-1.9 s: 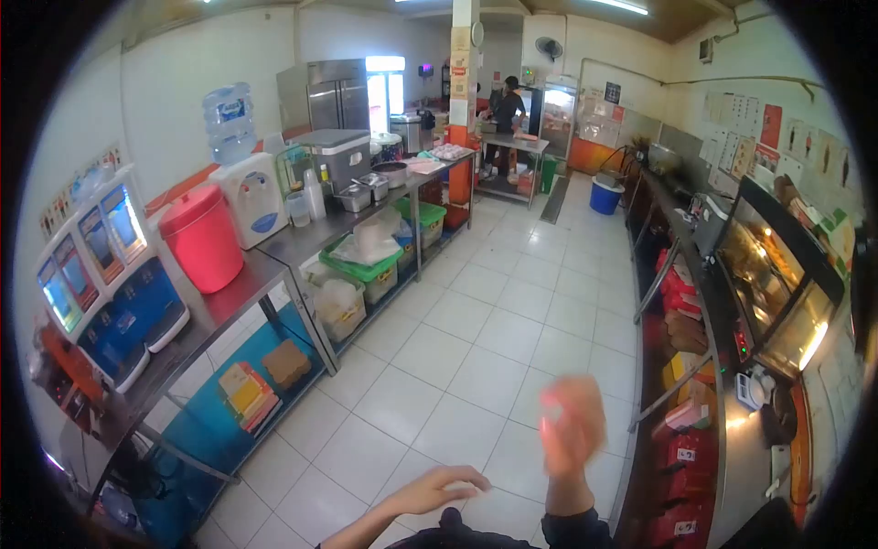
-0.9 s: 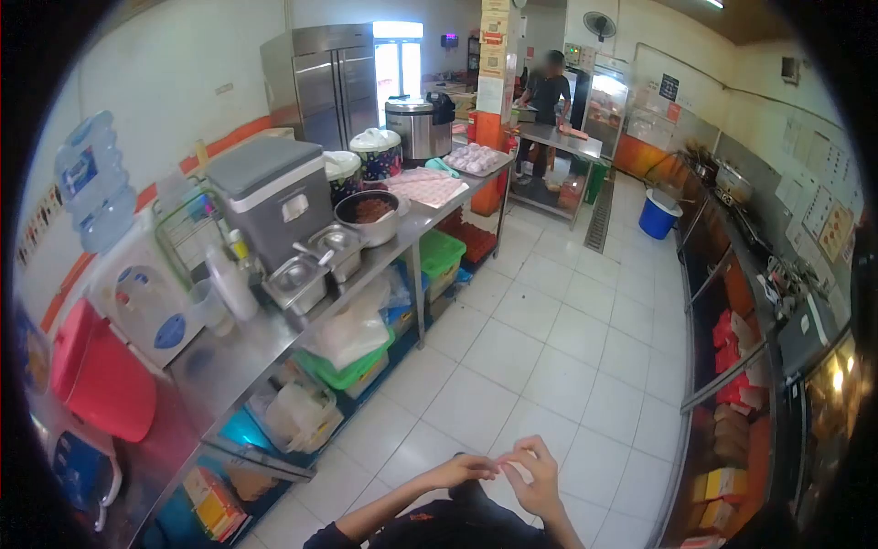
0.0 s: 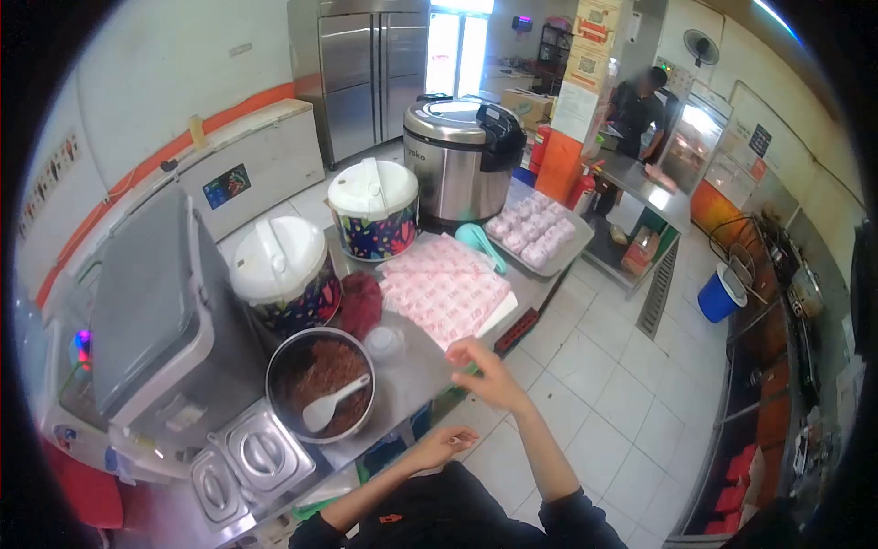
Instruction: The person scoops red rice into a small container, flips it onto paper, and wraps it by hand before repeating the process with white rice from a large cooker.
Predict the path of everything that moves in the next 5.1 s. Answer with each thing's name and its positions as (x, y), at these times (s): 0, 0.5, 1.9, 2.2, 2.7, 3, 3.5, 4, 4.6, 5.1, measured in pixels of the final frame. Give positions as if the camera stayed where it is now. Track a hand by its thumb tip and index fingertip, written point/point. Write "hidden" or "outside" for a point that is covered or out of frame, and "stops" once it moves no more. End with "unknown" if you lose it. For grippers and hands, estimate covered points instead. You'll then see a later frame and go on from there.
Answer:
white rice paddle: (331, 405) (331, 405) (319, 404) (298, 351) (320, 352) (325, 385) (338, 344) (342, 386) (333, 371) (328, 343)
small plastic-lined cup: (386, 343) (386, 343) (386, 343) (386, 343) (386, 343) (386, 343) (386, 343) (386, 343) (386, 343) (414, 321)
portion of red rice: hidden hidden hidden hidden hidden hidden hidden hidden (336, 388) (329, 359)
left hand: (467, 440)/(474, 431) (452, 315)/(440, 297) (412, 364)/(403, 359) (301, 420)/(282, 409) (310, 417)/(278, 404) (308, 421)/(281, 412) (308, 412)/(284, 413) (309, 410)/(283, 415) (421, 361)/(411, 338) (415, 324)/(398, 312)
right hand: (454, 376)/(450, 351) (467, 260)/(469, 249) (335, 394)/(323, 392) (315, 347)/(310, 344) (319, 358)/(322, 356) (338, 383)/(339, 381) (333, 349)/(337, 347) (345, 373)/(345, 372) (336, 356)/(337, 351) (335, 325)/(335, 332)

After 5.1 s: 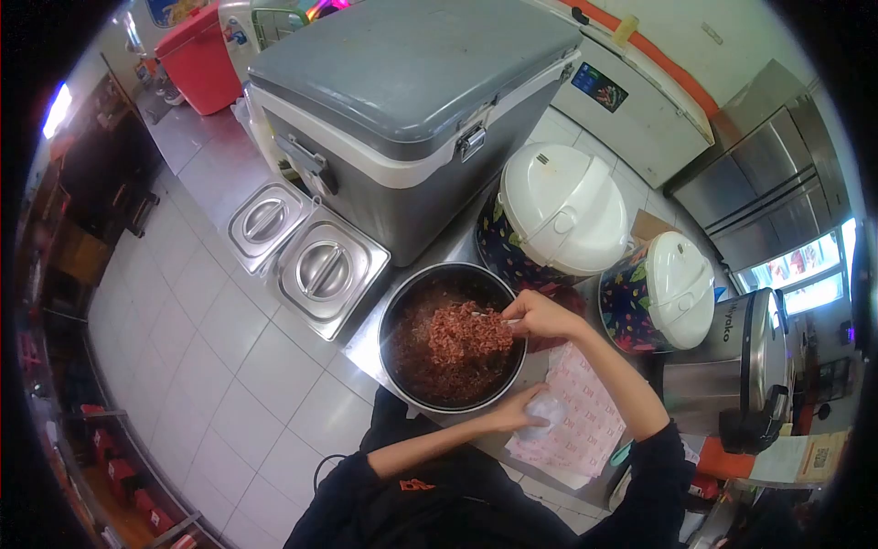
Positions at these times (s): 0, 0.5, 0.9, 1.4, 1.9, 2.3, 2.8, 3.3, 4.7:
white rice paddle: (487, 325) (506, 325) (480, 322) (475, 344) (495, 324) (456, 326) (440, 361) (506, 345) (449, 362)
small plastic-lined cup: (540, 413) (384, 353) (455, 342) (452, 344) (436, 335) (380, 325) (387, 320) (431, 338) (437, 352)
portion of red rice: (466, 332) (485, 332) (460, 341) (451, 348) (438, 335) (379, 324) (383, 317) (435, 336) hidden
left hand: (537, 415)/(548, 386) (351, 356)/(376, 321) (425, 321)/(458, 311) (428, 317)/(462, 314) (398, 309)/(435, 302) (336, 311)/(371, 298) (345, 309)/(382, 293) (401, 321)/(417, 309) (413, 329)/(441, 323)
right hand: (512, 328)/(503, 331) (534, 323)/(531, 319) (493, 328)/(497, 321) (510, 396)/(506, 356) (533, 374)/(522, 340) (479, 326)/(480, 321) (472, 347)/(460, 340) (544, 374)/(538, 347) (490, 361)/(490, 387)

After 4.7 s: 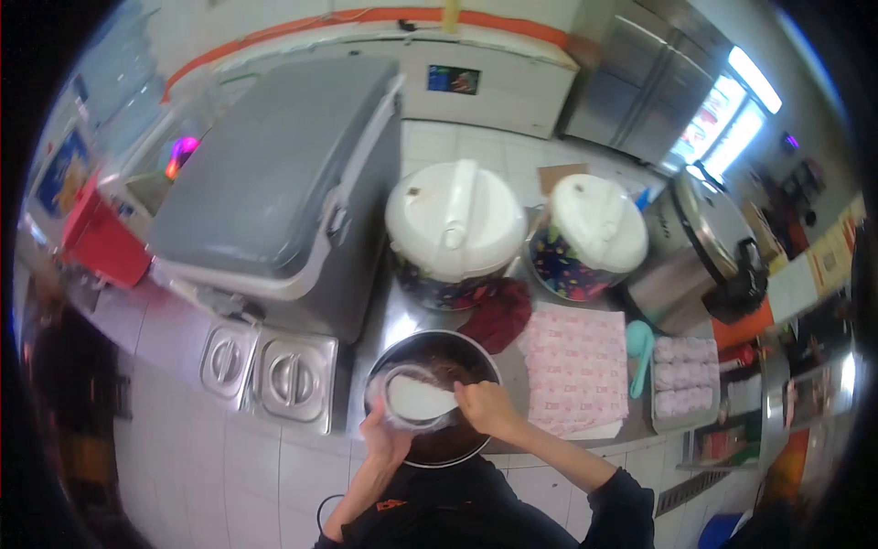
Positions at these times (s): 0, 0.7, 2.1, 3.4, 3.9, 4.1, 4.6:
small plastic-lined cup: (412, 398) (449, 413) (500, 328) stops
pink printed wrapping paper: (576, 368) (576, 368) (582, 367) (575, 365) (578, 380) (579, 393) (576, 392)
portion of red rice: hidden (487, 412) (599, 369) (599, 369) (599, 369) hidden hidden
left hand: (379, 392)/(401, 374) (454, 414)/(471, 387) (578, 404)/(582, 385) (589, 419)/(595, 393) (593, 416)/(599, 388) (589, 418)/(592, 394) (555, 401)/(556, 378)
right hand: (456, 383)/(471, 402) (569, 389)/(565, 377) (603, 402)/(603, 401) (606, 357)/(605, 353) (598, 358)/(599, 358) (602, 391)/(601, 388) (598, 399)/(596, 392)

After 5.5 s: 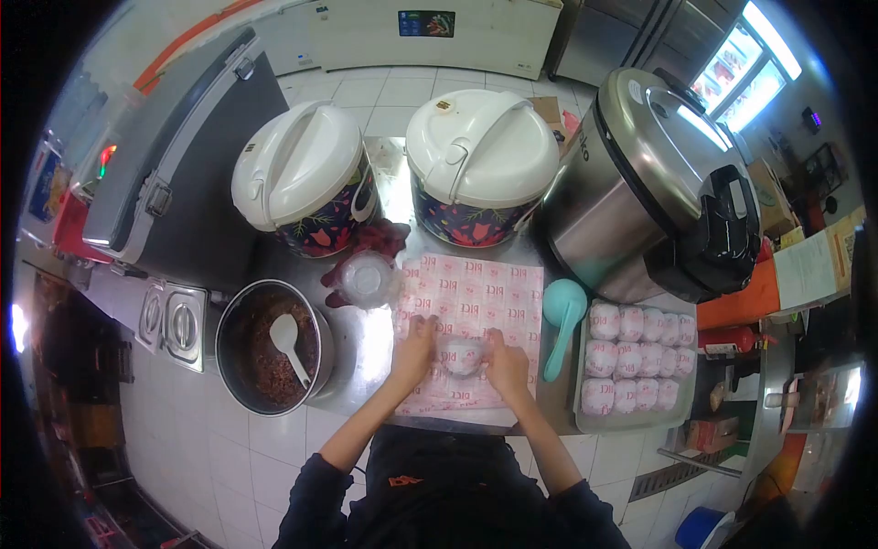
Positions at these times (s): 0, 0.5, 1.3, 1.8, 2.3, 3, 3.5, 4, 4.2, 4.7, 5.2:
white rice paddle: (287, 342) (287, 342) (287, 342) (287, 342) (287, 342) (287, 342) (286, 344) (289, 311) (301, 337) (301, 340) (297, 315)
small plastic-lined cup: (368, 279) (368, 279) (368, 279) (368, 279) (368, 279) (328, 307) (245, 369) (258, 355) (258, 354) (256, 349) (226, 350)
pink printed wrapping paper: (461, 355) (461, 358) (486, 372) (685, 403) hidden hidden hidden hidden hidden hidden hidden
left hand: (430, 340)/(430, 329) (441, 371)/(442, 359) (498, 386)/(480, 349) (418, 383)/(419, 357) (227, 383)/(217, 370) (205, 369)/(211, 336) (220, 366)/(223, 356) (226, 350)/(224, 339) (223, 349)/(221, 339) (220, 345)/(218, 335) (189, 348)/(193, 335)
right hand: (493, 353)/(491, 341) (480, 368)/(482, 355) (493, 384)/(509, 353) (698, 392)/(701, 396) (574, 321)/(574, 308) (305, 320)/(295, 283) (286, 360)/(284, 329) (289, 311)/(290, 308) (296, 327)/(299, 324) (291, 332)/(284, 332) (303, 300)/(294, 296)

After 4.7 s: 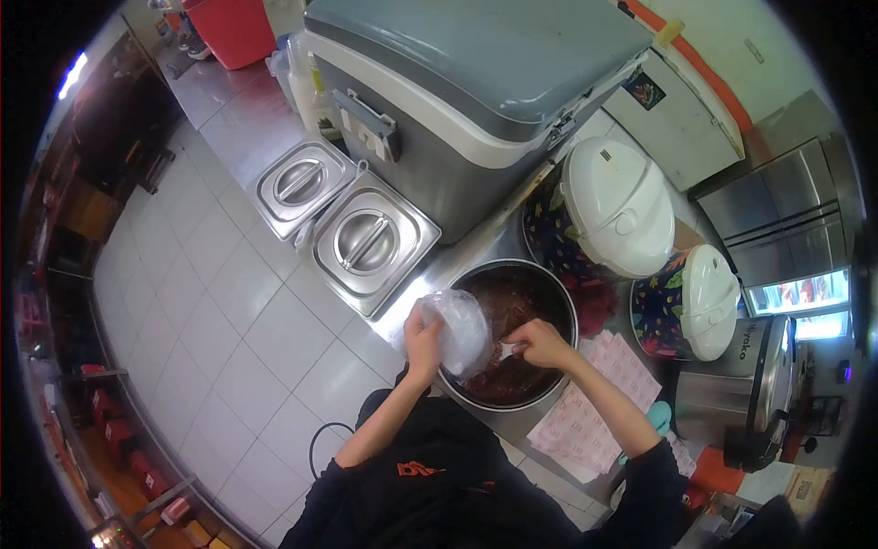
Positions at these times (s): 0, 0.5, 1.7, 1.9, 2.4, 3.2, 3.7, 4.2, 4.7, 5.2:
white rice paddle: (509, 350) (537, 335) (526, 334) (520, 338) (511, 298) (512, 297) (533, 343) (515, 364) (496, 354) (556, 351)
small plastic-lined cup: (457, 332) (430, 317) (500, 334) (500, 329) (456, 286) (461, 292) (459, 292) (466, 295) (464, 305) (475, 319)
portion of red rice: hidden (520, 334) (502, 341) (499, 342) (462, 292) (464, 296) (463, 295) (471, 298) (469, 307) (483, 322)
left hand: (438, 314)/(439, 300) (414, 305)/(409, 280) (500, 292)/(507, 288) (493, 293)/(502, 288) (418, 274)/(436, 253) (430, 293)/(434, 260) (436, 296)/(433, 262) (448, 297)/(440, 263) (442, 308)/(436, 272) (460, 303)/(461, 277)
right hand: (518, 345)/(506, 337) (574, 338)/(562, 326) (539, 394)/(544, 357) (546, 389)/(546, 359) (529, 320)/(531, 315) (521, 332)/(524, 330) (520, 364)/(523, 364) (517, 391)/(517, 393) (516, 360)/(520, 356) (585, 367)/(582, 361)

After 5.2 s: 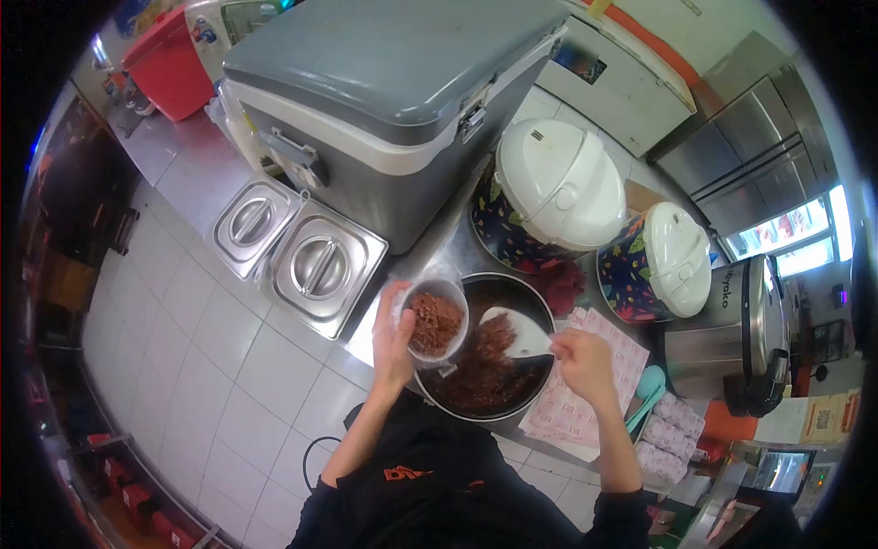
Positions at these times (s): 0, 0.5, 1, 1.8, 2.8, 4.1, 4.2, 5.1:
white rice paddle: (520, 338) (506, 347) (553, 330) (510, 360) (654, 389) stops
small plastic-lined cup: (432, 321) (476, 334) (473, 341) (472, 353) (624, 384) (564, 323) stops
portion of red rice: (434, 323) (455, 332) (474, 341) hidden hidden (621, 383) (618, 389) (617, 391)
left hand: (406, 308)/(407, 283) (471, 309)/(458, 298) (456, 316)/(451, 304) (454, 328)/(453, 316) (617, 410)/(638, 387) (579, 413)/(586, 405) (572, 418)/(574, 416) (574, 414)/(584, 405)
right hand: (552, 348)/(548, 343) (505, 391)/(510, 366) (548, 357)/(543, 356) (518, 339)/(523, 362) (591, 438)/(595, 425) (613, 422)/(612, 421) (610, 428)/(609, 427) (627, 402)/(628, 399)

